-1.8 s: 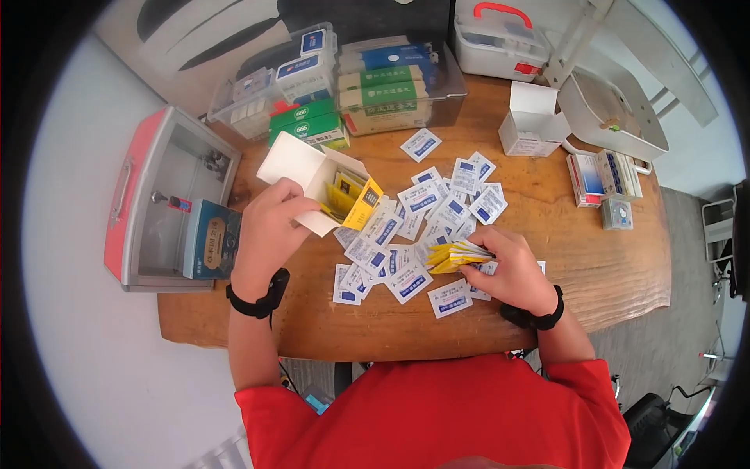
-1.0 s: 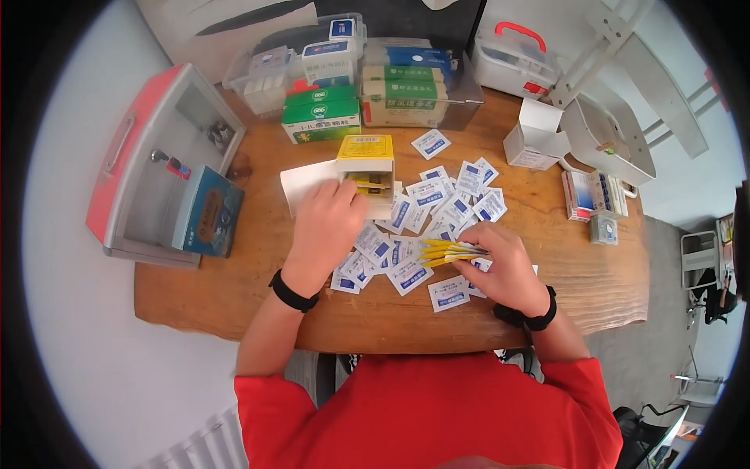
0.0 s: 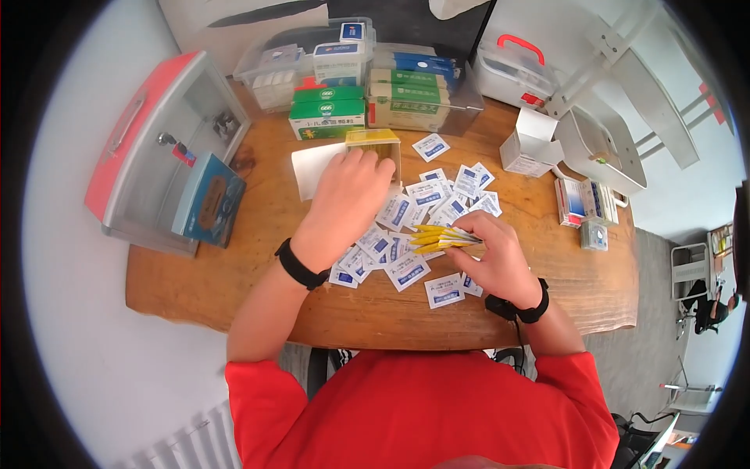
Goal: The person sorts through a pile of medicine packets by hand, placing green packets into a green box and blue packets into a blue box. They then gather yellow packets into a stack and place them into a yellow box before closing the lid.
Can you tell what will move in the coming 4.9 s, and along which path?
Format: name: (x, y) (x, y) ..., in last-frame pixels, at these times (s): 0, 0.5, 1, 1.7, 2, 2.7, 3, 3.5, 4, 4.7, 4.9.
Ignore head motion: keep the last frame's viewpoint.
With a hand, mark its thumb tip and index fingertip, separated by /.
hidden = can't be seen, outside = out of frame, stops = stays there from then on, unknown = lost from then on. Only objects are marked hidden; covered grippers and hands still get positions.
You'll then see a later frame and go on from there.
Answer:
stack of yellow packets: (444, 238) (457, 210) (451, 215) (458, 222) (456, 211) (392, 169) (377, 171) (375, 168) (375, 171) (380, 169) (381, 169)
left hand: (368, 185)/(375, 180) (367, 196)/(369, 193) (370, 205)/(367, 206) (375, 194)/(374, 193) (379, 193)/(376, 193) (380, 200)/(375, 196) (379, 202)/(375, 201) (377, 200)/(374, 199) (379, 201)/(375, 202) (373, 209)/(374, 202) (373, 206)/(374, 201)
right hand: (452, 252)/(458, 233) (464, 224)/(472, 204) (461, 228)/(466, 207) (466, 235)/(471, 215) (460, 225)/(467, 204) (412, 185)/(415, 168) (399, 182)/(398, 171) (400, 183)/(404, 180) (393, 187)/(397, 179) (407, 178)/(407, 171) (407, 178)/(406, 170)

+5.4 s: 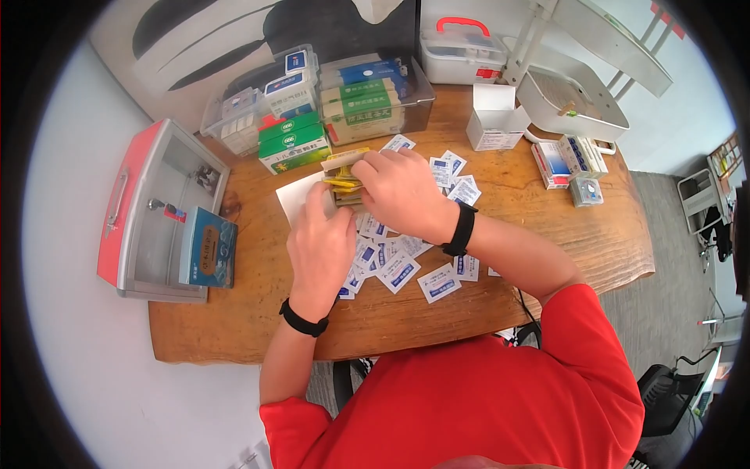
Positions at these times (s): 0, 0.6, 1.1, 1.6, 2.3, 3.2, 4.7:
yellow and red medicine box: (343, 178) (344, 176) (345, 175) (345, 175) (342, 162) (338, 168) (348, 165)
left hand: (349, 220)/(346, 215) (348, 217)/(347, 211) (351, 221)/(349, 215) (351, 220)/(348, 216) (331, 199)/(334, 191) (340, 207)/(344, 198) (321, 166)/(278, 134)
right hand: (371, 186)/(367, 178) (369, 184)/(364, 175) (368, 197)/(362, 181) (371, 197)/(375, 195) (368, 173)/(362, 165) (352, 166)/(359, 164) (358, 168)/(360, 149)

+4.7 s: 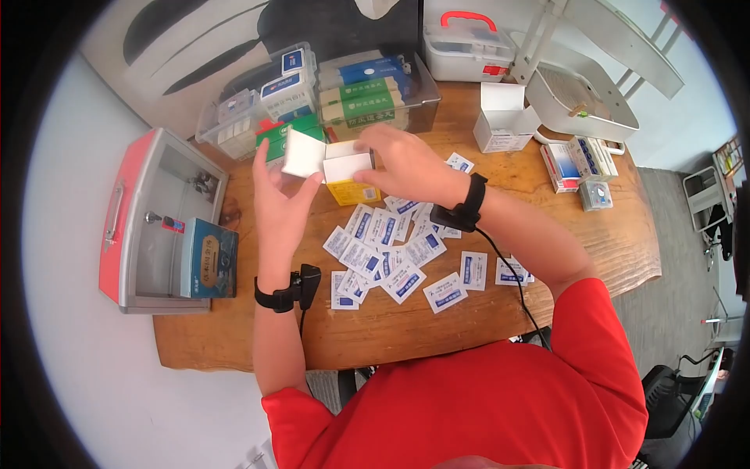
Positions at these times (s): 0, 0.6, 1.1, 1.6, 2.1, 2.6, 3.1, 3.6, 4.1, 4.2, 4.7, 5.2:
yellow and red medicine box: (349, 174) (358, 162) (373, 165) (362, 167) (259, 209) (251, 187) (248, 176) (248, 167) (250, 160) stops
left hand: (321, 176)/(274, 142) (373, 172)/(348, 153) (374, 167)/(360, 145) (357, 166)/(340, 150) (248, 208)/(239, 187) (245, 181)/(234, 149) (233, 178)/(248, 140) (230, 181)/(234, 145) (242, 175)/(238, 140) (246, 176)/(235, 139) (335, 282)/(309, 238) (403, 317)/(393, 257)
right hand: (360, 177)/(362, 156) (426, 178)/(426, 173) (508, 191)/(503, 191) (503, 194)/(499, 194) (495, 196)/(492, 196) (497, 196)/(495, 196) (498, 196)/(497, 196) (496, 197)/(495, 197) (493, 200)/(491, 199) (493, 200)/(489, 200) (538, 240)/(543, 218) (514, 281)/(523, 240)

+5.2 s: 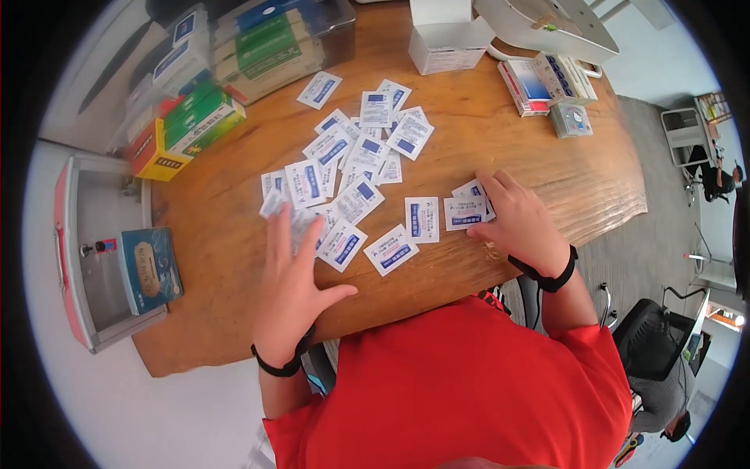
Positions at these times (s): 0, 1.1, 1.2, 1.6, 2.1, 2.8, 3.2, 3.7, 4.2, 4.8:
left hand: (344, 289)/(318, 222) (274, 207)/(263, 179) (279, 217)/(269, 181) (286, 215)/(271, 188) (287, 214)/(269, 186) (287, 213)/(270, 187) (286, 212)/(271, 188) (278, 199)/(269, 186) (274, 192)/(269, 188) (293, 208)/(272, 190)
right hand: (476, 229)/(482, 178) (463, 103)/(469, 80) (455, 109)/(458, 83) (397, 143)/(396, 129) (404, 147)/(400, 130) (403, 147)/(398, 127) (405, 135)/(404, 133) (427, 120)/(425, 127) (422, 129)/(417, 134) (390, 189)/(399, 166)

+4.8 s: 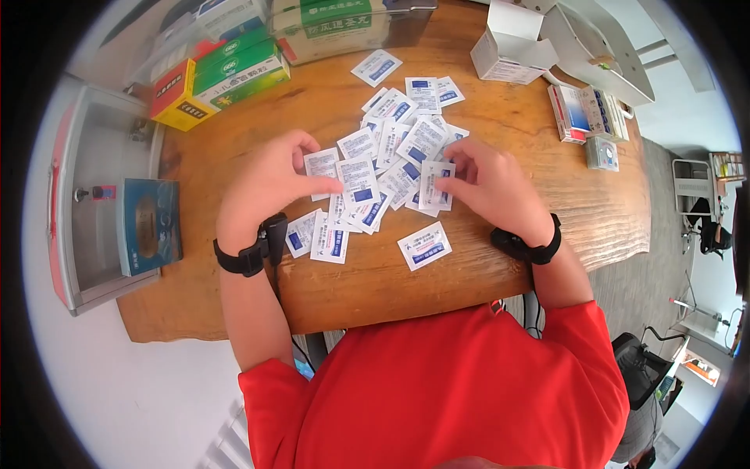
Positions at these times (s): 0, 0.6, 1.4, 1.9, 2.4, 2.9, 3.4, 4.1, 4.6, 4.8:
bunch of white and blue packets: (384, 170) (371, 179) (374, 172) (391, 156) (398, 146) (385, 136) (391, 131) (383, 147) stops
left hand: (334, 184)/(310, 160) (327, 178)/(304, 153) (326, 251)/(302, 207) (369, 195)/(356, 135) (401, 167)/(387, 104) (395, 160)/(375, 110) (391, 157)/(383, 130) (352, 128)/(368, 116) (394, 162)/(387, 123) (390, 156)/(383, 121)
right hand: (441, 184)/(452, 163) (426, 217)/(422, 163) (422, 187)/(421, 120) (428, 177)/(423, 121) (429, 161)/(422, 117) (414, 129)/(419, 90) (412, 130)/(406, 112) (399, 150)/(399, 131) (406, 167)/(412, 104) (420, 174)/(418, 146)

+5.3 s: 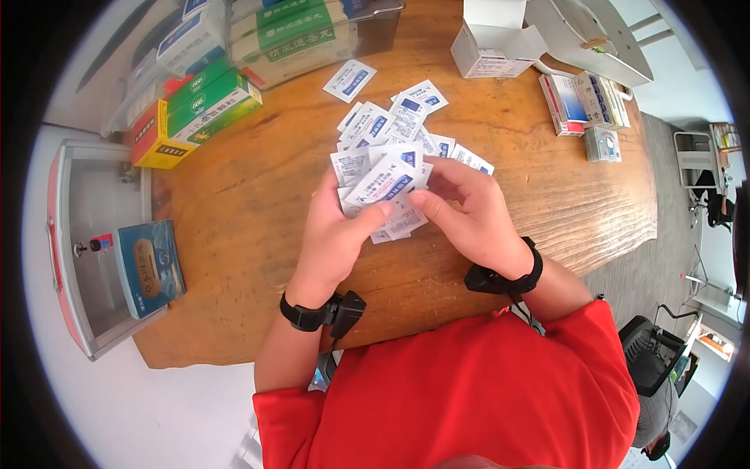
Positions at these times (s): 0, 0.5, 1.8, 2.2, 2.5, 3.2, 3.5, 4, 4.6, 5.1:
bunch of white and blue packets: (382, 184) (397, 199) (407, 192) (401, 210) (397, 210) (396, 210) (396, 210) (398, 209) (396, 212) (397, 216)
left hand: (386, 203)/(370, 152) (400, 227)/(391, 175) (359, 176)/(414, 171) (393, 233)/(422, 188) (411, 233)/(422, 192) (412, 232)/(423, 192) (412, 233)/(423, 194) (375, 199)/(416, 182) (343, 166)/(409, 167) (353, 168)/(412, 171)
right hand: (411, 191)/(414, 176) (416, 198)/(413, 182) (434, 176)/(420, 170) (416, 204)/(417, 196) (414, 208)/(415, 195) (415, 208)/(414, 195) (416, 207)/(415, 194) (418, 207)/(414, 189) (413, 214)/(411, 157) (416, 215)/(406, 155)

